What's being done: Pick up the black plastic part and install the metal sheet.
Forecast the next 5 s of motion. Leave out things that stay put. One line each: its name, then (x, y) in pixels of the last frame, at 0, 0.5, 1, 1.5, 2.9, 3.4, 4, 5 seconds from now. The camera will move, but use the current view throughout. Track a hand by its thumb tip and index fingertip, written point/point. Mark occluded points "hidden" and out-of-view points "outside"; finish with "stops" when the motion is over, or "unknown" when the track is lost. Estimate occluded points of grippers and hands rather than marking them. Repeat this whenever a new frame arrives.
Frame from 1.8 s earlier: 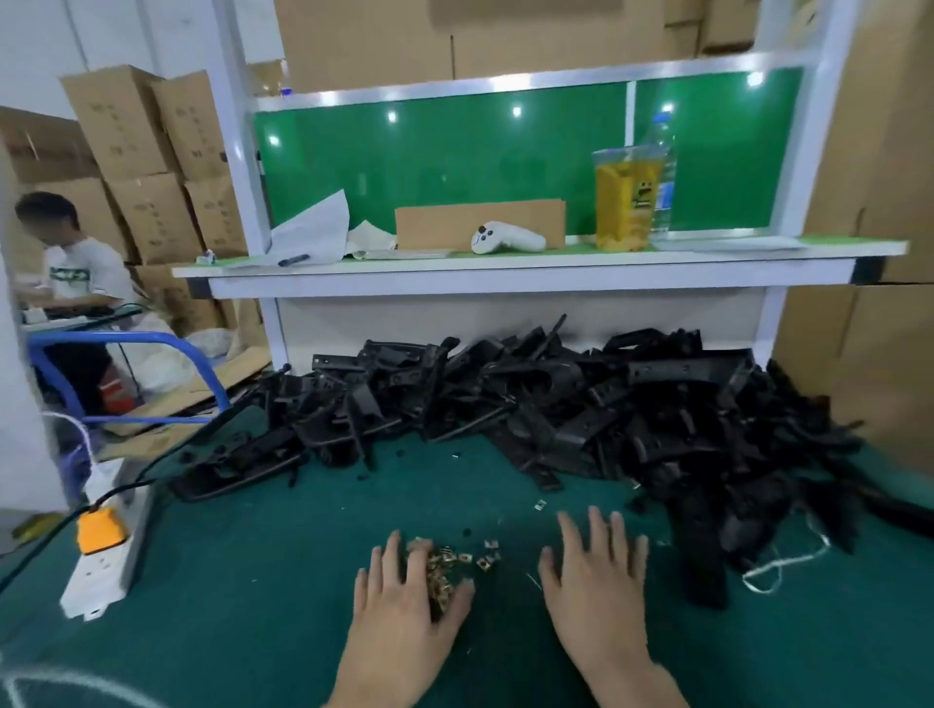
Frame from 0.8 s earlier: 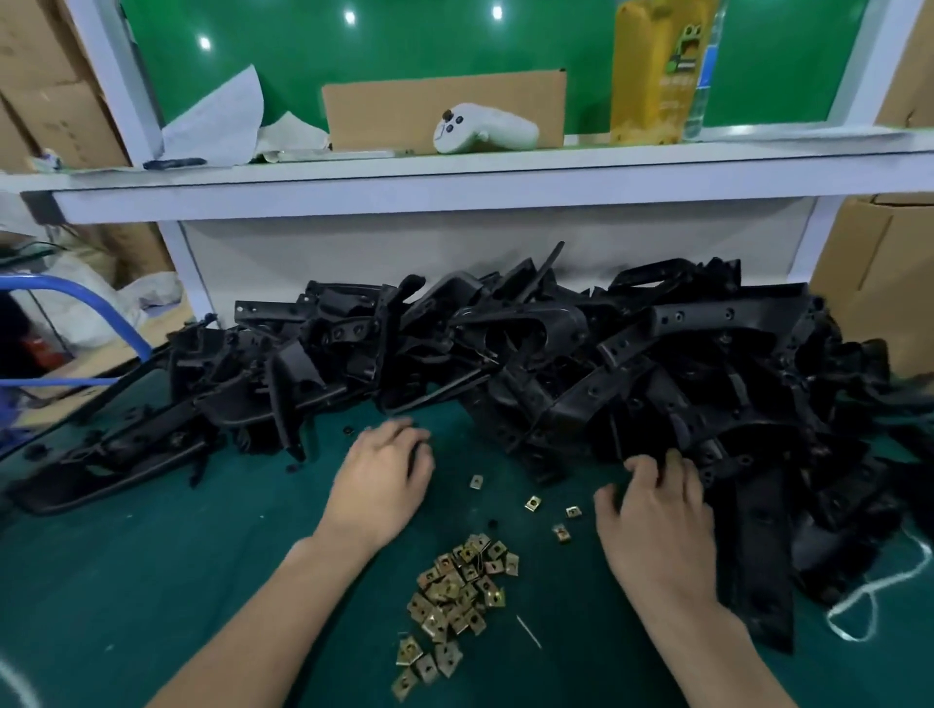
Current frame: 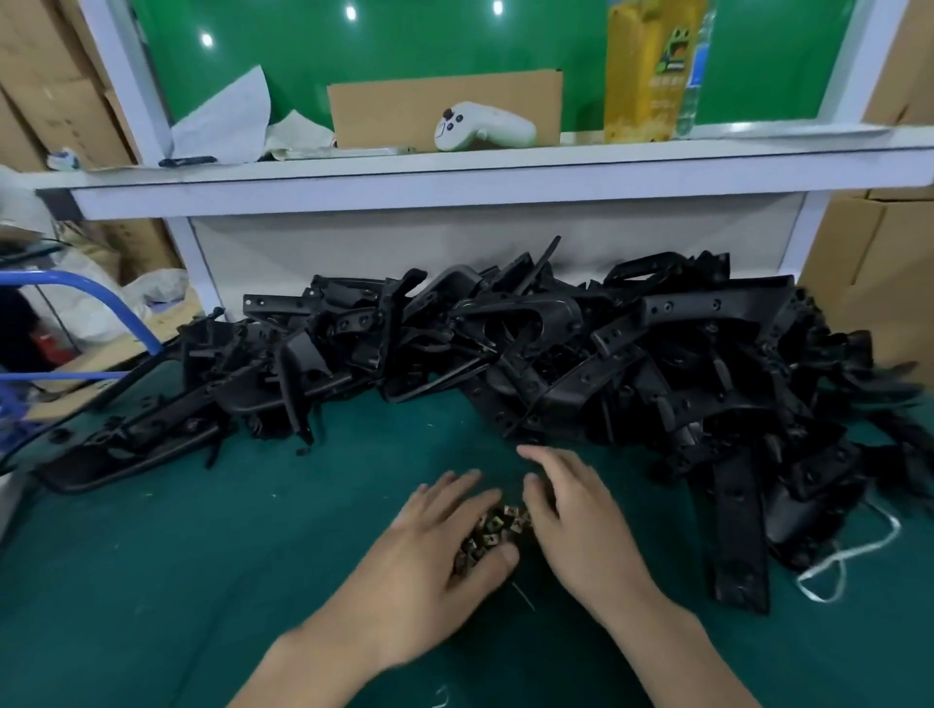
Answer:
black angled plastic part: hidden hidden hidden (656, 398) (558, 471) (578, 493) (538, 517) (531, 530)
pile of brass metal clips: (489, 537) (500, 544) (488, 546) (488, 549) (464, 618) stops
left hand: (515, 554)/(505, 475) (521, 541)/(517, 498) (488, 567)/(482, 558) (496, 566)/(491, 525) (420, 496)/(443, 464) (422, 488)/(438, 480) (410, 477)/(431, 485) (411, 481)/(426, 463)
right hand: (527, 474)/(514, 441) (571, 441)/(555, 429) (662, 399)/(643, 389) (554, 474)/(551, 451) (571, 514)/(582, 460) (560, 527)/(573, 521) (518, 570)/(535, 510) (510, 586)/(530, 514)

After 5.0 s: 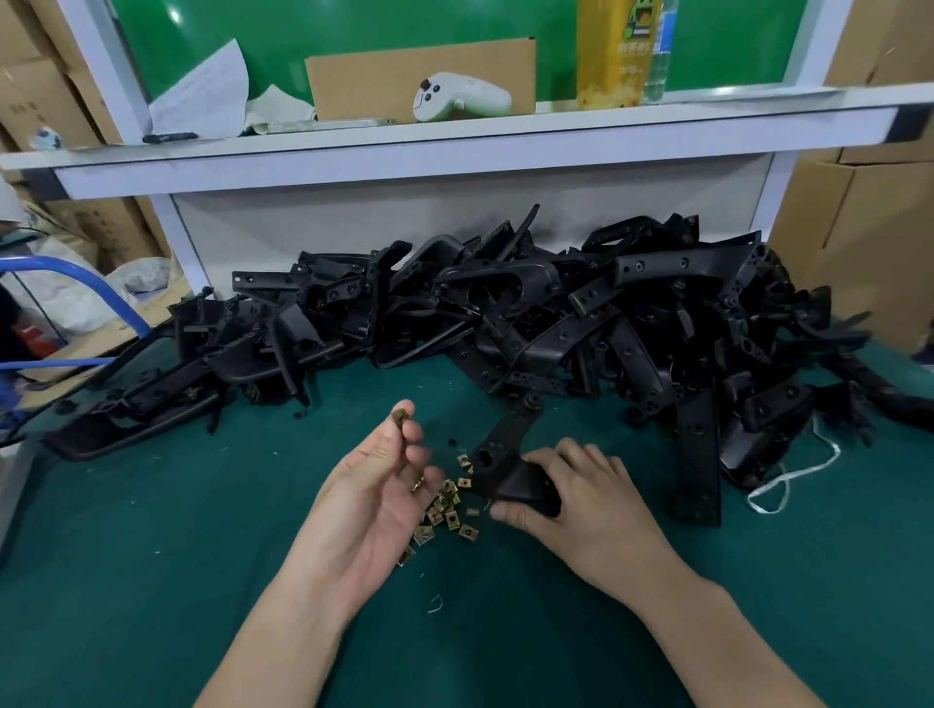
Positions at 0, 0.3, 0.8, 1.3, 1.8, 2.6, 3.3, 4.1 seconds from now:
black angled plastic part: (514, 467) (514, 471) (508, 481) (506, 484) (500, 481) (493, 479) (494, 474) (501, 472)
small brass metal clip: (398, 419) (393, 414) (460, 461) (463, 468) (461, 457) (450, 455) (453, 442) (465, 443)
left hand: (403, 422)/(416, 404) (396, 423)/(412, 410) (452, 445)/(471, 447) (460, 446)/(476, 453) (453, 450)/(462, 457) (443, 446)/(451, 454) (462, 452)/(454, 435) (483, 466)/(468, 430)
right hand: (494, 510)/(513, 458) (493, 511)/(512, 461) (492, 529)/(503, 458) (487, 535)/(496, 460) (479, 520)/(498, 453) (475, 516)/(489, 453) (471, 505)/(497, 450) (477, 500)/(505, 447)

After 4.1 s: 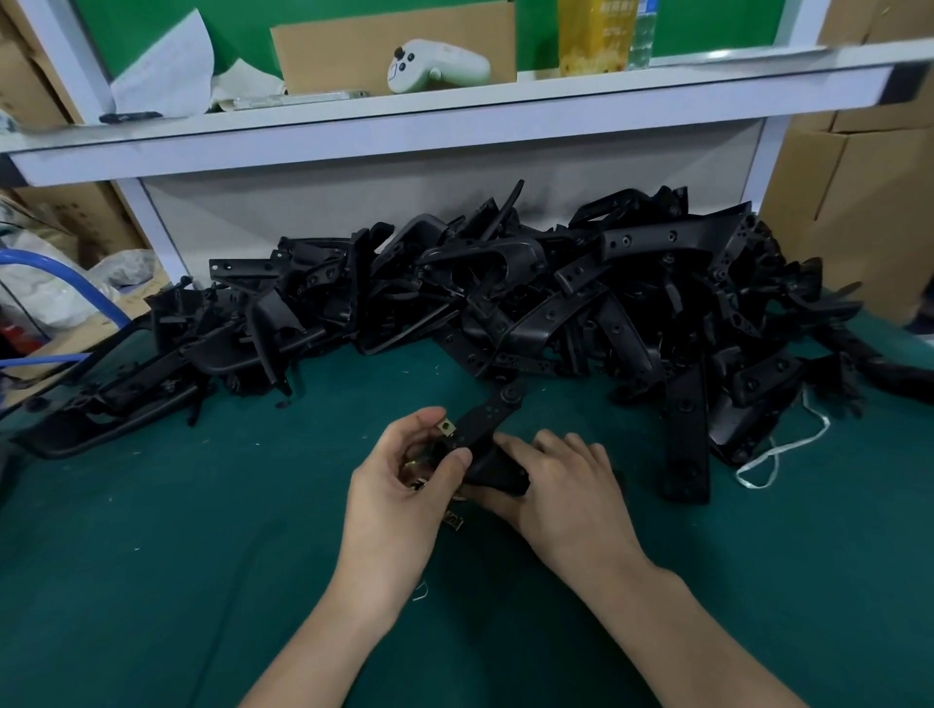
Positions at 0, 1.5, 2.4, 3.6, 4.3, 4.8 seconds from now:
black angled plastic part: (486, 455) (523, 439) (512, 450) stops
small brass metal clip: (447, 428) (494, 427) (483, 440) stops
left hand: (466, 451)/(449, 414) (469, 515)/(459, 464) (460, 489)/(454, 490) (371, 421)/(392, 408) (389, 426)/(390, 396) (390, 424)/(404, 392)
right hand: (462, 485)/(491, 430) (490, 459)/(524, 415) (483, 475)/(510, 430) stops

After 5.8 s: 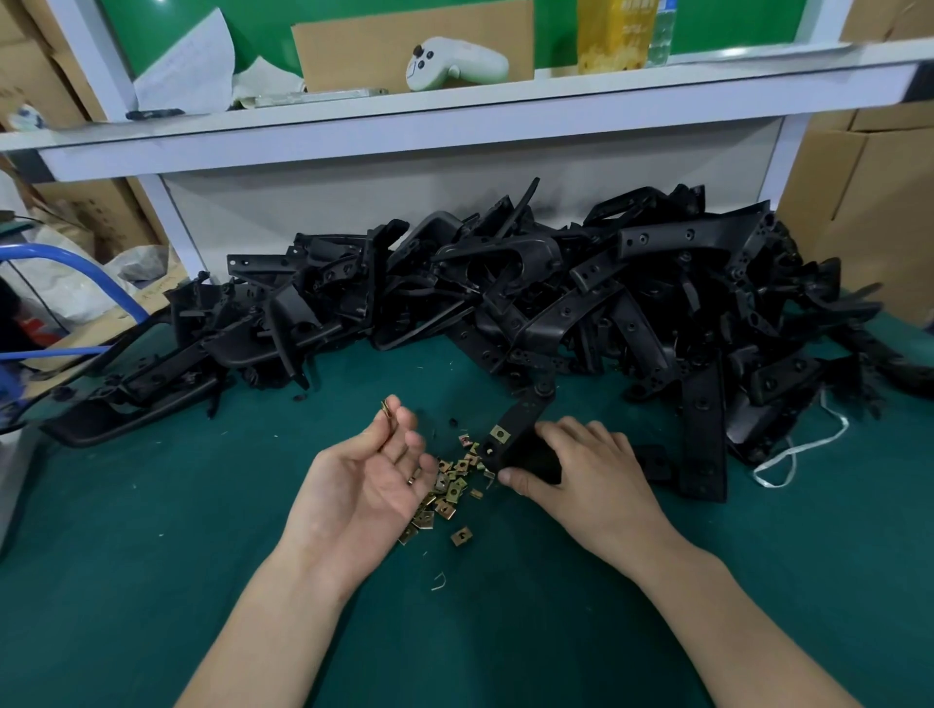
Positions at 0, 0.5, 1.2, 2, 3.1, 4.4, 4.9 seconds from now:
small brass metal clip: (501, 434) (500, 434) (500, 434) (501, 434) (499, 434) (483, 459) (483, 464)
small brass metal clip: (387, 409) (386, 400) (387, 405) (387, 394) (387, 391) (493, 412) (493, 415)
left hand: (400, 417)/(404, 402) (397, 410)/(405, 391) (398, 409)/(400, 395) (394, 404)/(402, 391) (393, 395)/(401, 395) (480, 403)/(493, 398) (482, 403)/(493, 399)
right hand: (500, 467)/(526, 425) (499, 467)/(526, 424) (499, 469)/(527, 423) (500, 467)/(526, 424) (500, 467)/(526, 423) (500, 468)/(504, 445) (497, 468)/(498, 442)

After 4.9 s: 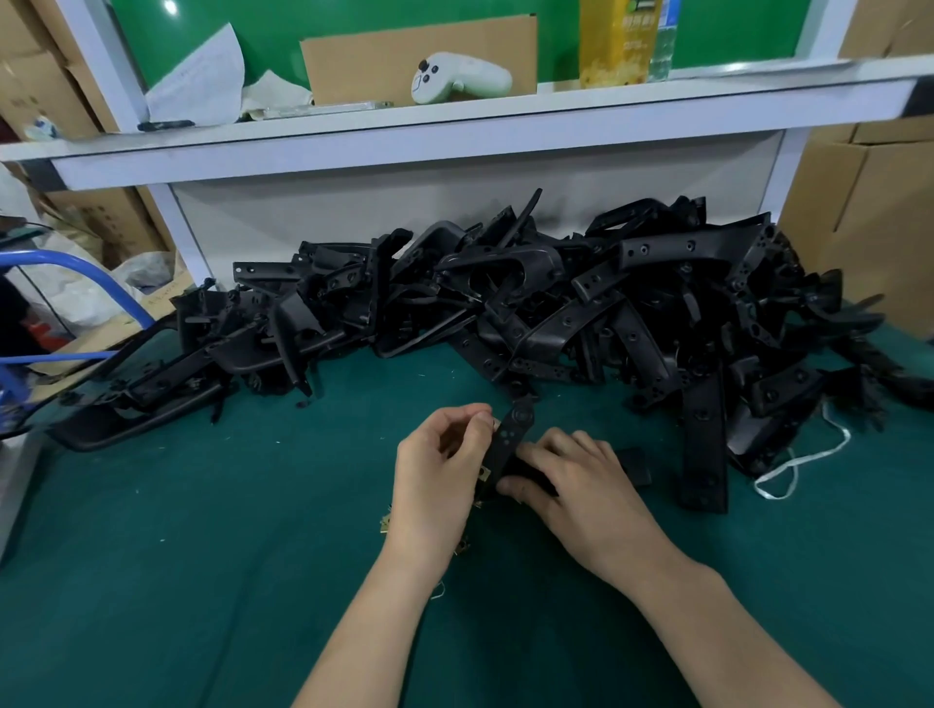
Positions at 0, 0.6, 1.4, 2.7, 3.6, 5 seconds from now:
black angled plastic part: (512, 461) (524, 456) (527, 460) (526, 458) (547, 475) (536, 343)
small brass metal clip: (483, 473) (477, 463) hidden hidden (486, 413) (493, 420)
small brass metal clip: (493, 423) (499, 422) (504, 431) (511, 438) (537, 405) (545, 424)
left hand: (483, 412)/(494, 407) (525, 437)/(507, 405) (525, 443)/(505, 417) (527, 450)/(505, 441) (496, 430)/(498, 404) (500, 435)/(491, 407)
right hand: (497, 477)/(499, 450) (509, 473)/(509, 455) (511, 470)/(509, 454) (512, 475)/(506, 460) (518, 429)/(533, 392) (549, 416)/(560, 433)

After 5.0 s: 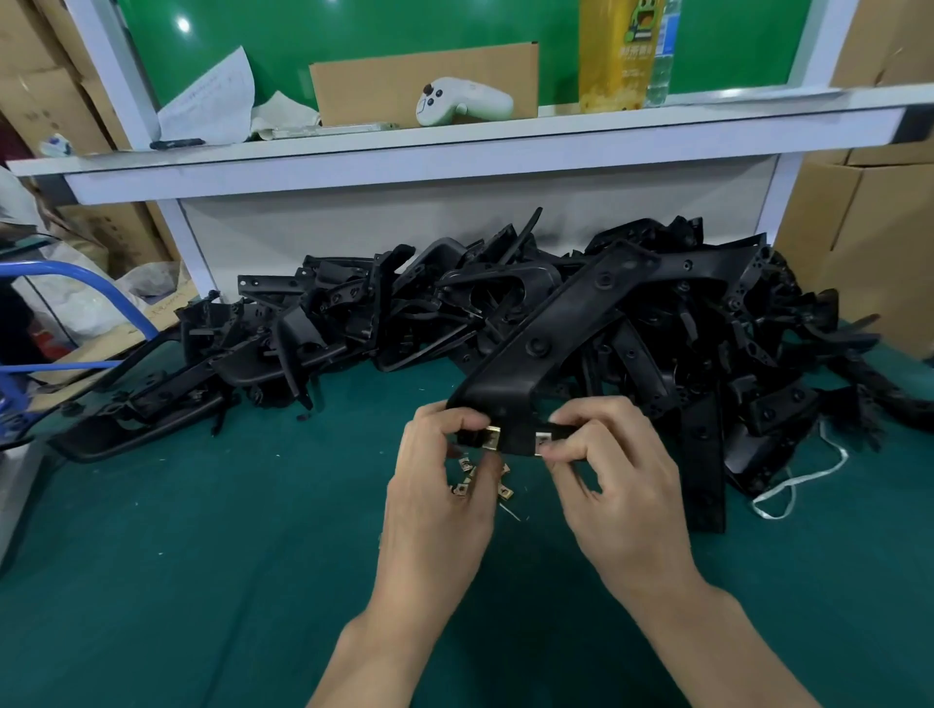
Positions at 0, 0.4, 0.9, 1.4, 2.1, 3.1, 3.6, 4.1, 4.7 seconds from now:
black angled plastic part: (534, 362) (540, 354) (535, 360) (532, 360) (530, 471) (531, 495) (530, 495) (529, 489) (528, 482)
small brass metal clip: (543, 442) (542, 437) (539, 432) (536, 434) (553, 422) (547, 433) (547, 432) (546, 430) hidden
left hand: (499, 452)/(489, 425) (505, 450)/(490, 406) (491, 445)/(490, 434) (492, 443)/(489, 424) (496, 429)/(496, 421) (483, 459)/(507, 426) (493, 454)/(500, 422) (489, 453)/(501, 415) (505, 425)/(519, 450)
right hand: (547, 435)/(557, 451) (537, 445)/(552, 416) (527, 447)/(543, 388) (520, 449)/(545, 401) (525, 449)/(542, 401) (513, 452)/(534, 420) (511, 454)/(537, 414) (511, 448)/(536, 410) (550, 432)/(544, 411)

